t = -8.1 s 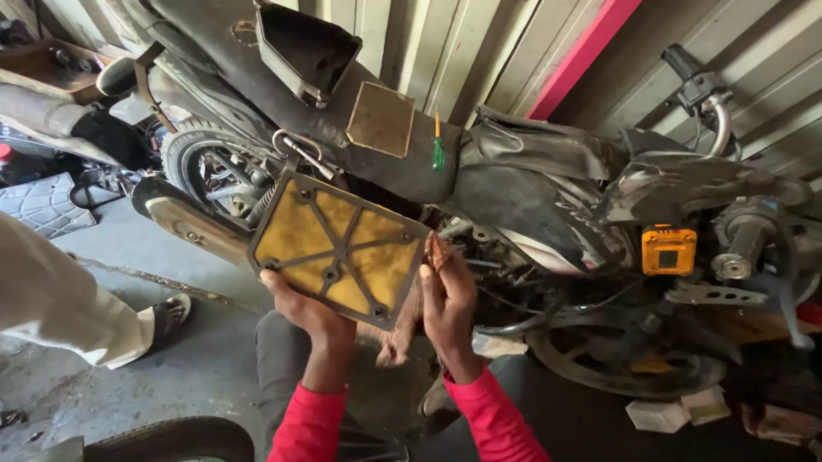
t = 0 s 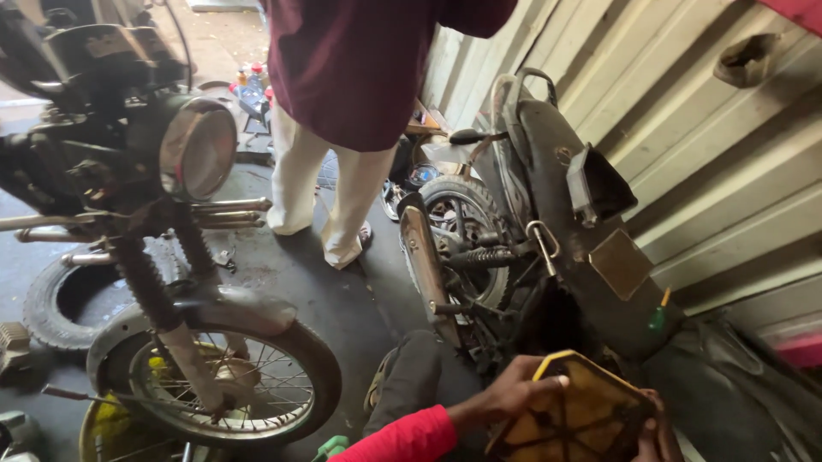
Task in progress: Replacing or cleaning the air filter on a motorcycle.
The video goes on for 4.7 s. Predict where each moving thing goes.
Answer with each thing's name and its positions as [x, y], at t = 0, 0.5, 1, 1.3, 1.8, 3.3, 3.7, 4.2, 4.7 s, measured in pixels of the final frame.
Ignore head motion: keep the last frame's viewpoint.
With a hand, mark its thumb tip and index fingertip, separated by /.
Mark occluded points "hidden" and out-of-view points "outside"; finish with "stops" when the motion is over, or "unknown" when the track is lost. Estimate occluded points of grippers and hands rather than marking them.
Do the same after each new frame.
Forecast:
yellow foam air filter with black frame: [572, 417] [557, 413] [535, 393] [533, 376] [545, 356] [475, 347] [468, 358] [466, 357] [483, 336]
reddish-brown cleaning rag: hidden hidden outside [549, 460] [561, 446] [521, 412] [540, 395] [543, 332] [523, 313]
left hand: [563, 379]/[569, 377] [545, 362]/[553, 364] [517, 344]/[523, 345] [502, 330]/[507, 334] [511, 327]/[520, 322] [449, 329]/[449, 321] [450, 337]/[449, 334] [457, 346]/[454, 336] [472, 332]/[468, 325]

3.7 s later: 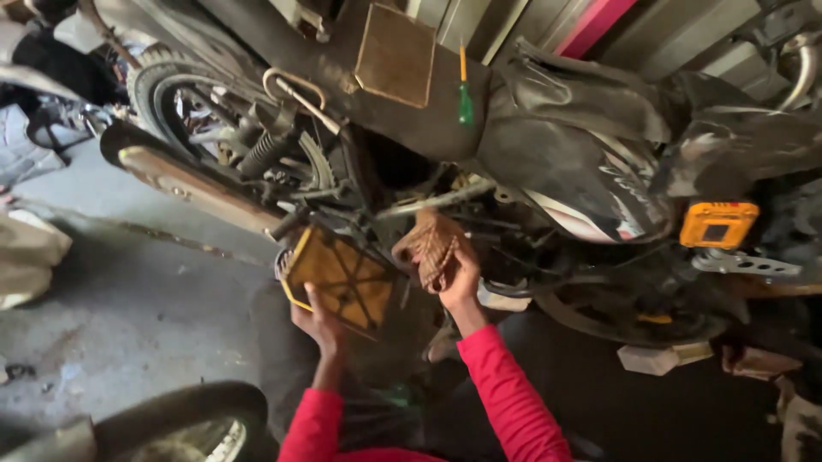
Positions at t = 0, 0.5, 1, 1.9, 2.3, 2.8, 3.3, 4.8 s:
yellow foam air filter with black frame: [342, 282] [355, 261] [353, 231] [351, 231] [348, 229] [347, 230] [344, 229] [333, 221]
reddish-brown cleaning rag: [429, 249] [399, 181] [372, 174] [385, 199] [385, 202] [388, 208] [438, 262] [412, 221]
left hand: [306, 284]/[307, 277] [338, 262]/[331, 253] [340, 239]/[333, 232] [338, 235]/[330, 227] [335, 238]/[328, 231] [336, 235]/[326, 226] [333, 233]/[326, 227] [330, 225]/[325, 225]
right hand: [458, 245]/[449, 231] [404, 177]/[409, 177] [383, 156]/[396, 145] [407, 168]/[399, 166] [392, 181]/[389, 194] [388, 193]/[388, 206] [453, 250]/[457, 242] [406, 203]/[408, 197]

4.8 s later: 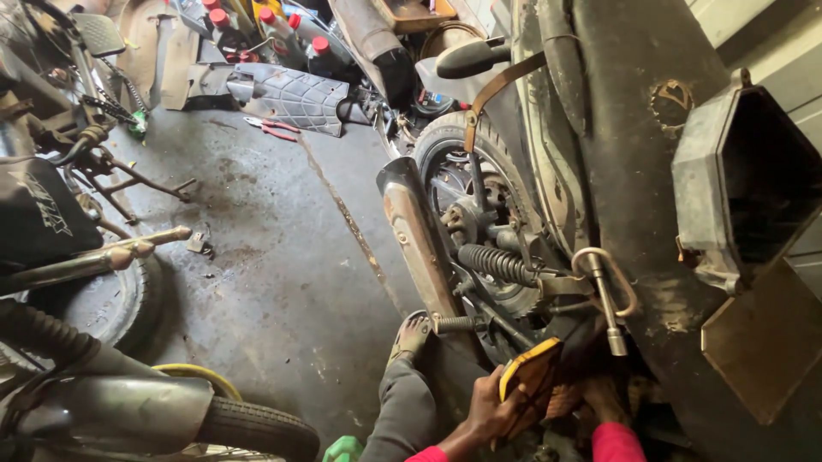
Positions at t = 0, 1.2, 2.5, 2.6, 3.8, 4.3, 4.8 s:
reddish-brown cleaning rag: [564, 399] [569, 399] [575, 392] [577, 396] hidden hidden [637, 413]
right hand: [575, 379]/[579, 372] [596, 376]/[600, 375] [603, 388]/[615, 371] [610, 388]/[616, 377] unknown

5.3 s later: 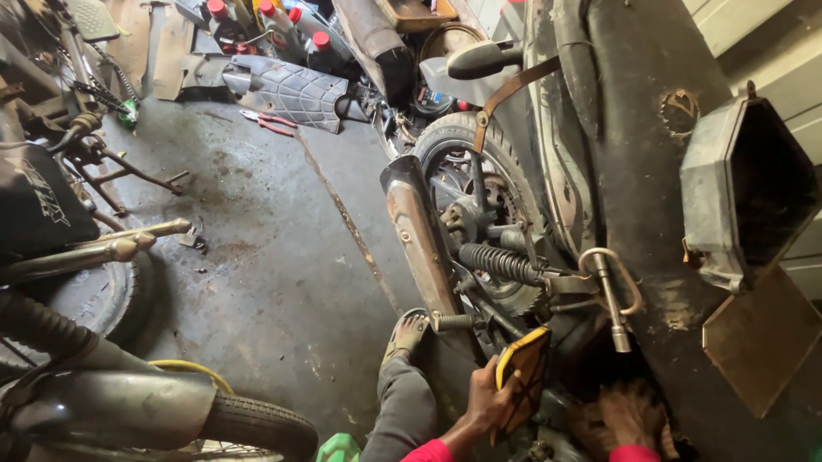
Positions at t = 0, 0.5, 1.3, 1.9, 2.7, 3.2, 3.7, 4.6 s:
reddish-brown cleaning rag: [601, 417] [598, 417] [615, 432] [594, 435] [620, 404] [609, 376] [605, 393] [610, 369]
right hand: [614, 401]/[625, 390] [606, 394]/[613, 388] [614, 430]/[626, 413] outside/[614, 443] [659, 422]/[647, 402] [650, 386]/[637, 369] [626, 404]/[620, 389] [619, 376]/[630, 356]

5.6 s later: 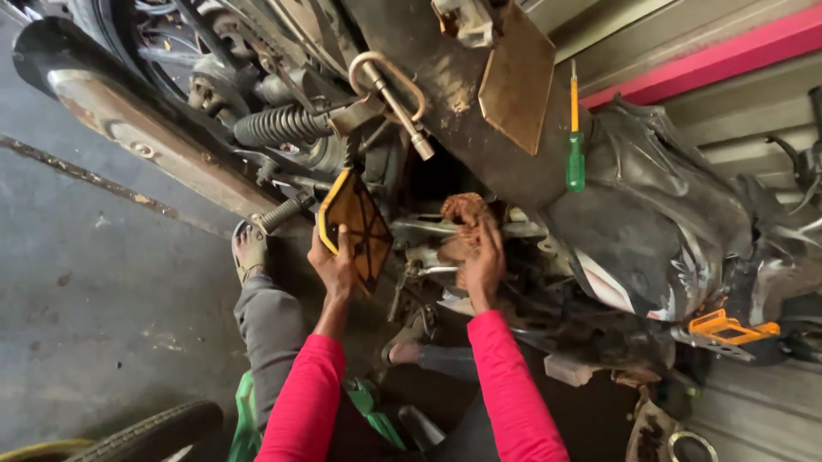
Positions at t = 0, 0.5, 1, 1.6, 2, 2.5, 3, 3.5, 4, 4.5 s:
reddish-brown cleaning rag: [464, 226] [458, 221] [423, 184] [415, 174] [411, 178] [409, 202] [413, 197] [408, 179] [411, 200] [406, 175]
right hand: [476, 249]/[481, 214] [469, 234]/[473, 209] [439, 187]/[436, 158] [418, 186]/[418, 159] [417, 181]/[424, 155] [422, 217]/[413, 188] [421, 202]/[423, 179] [420, 175]/[421, 149] [421, 202]/[418, 183] [410, 172]/[420, 161]

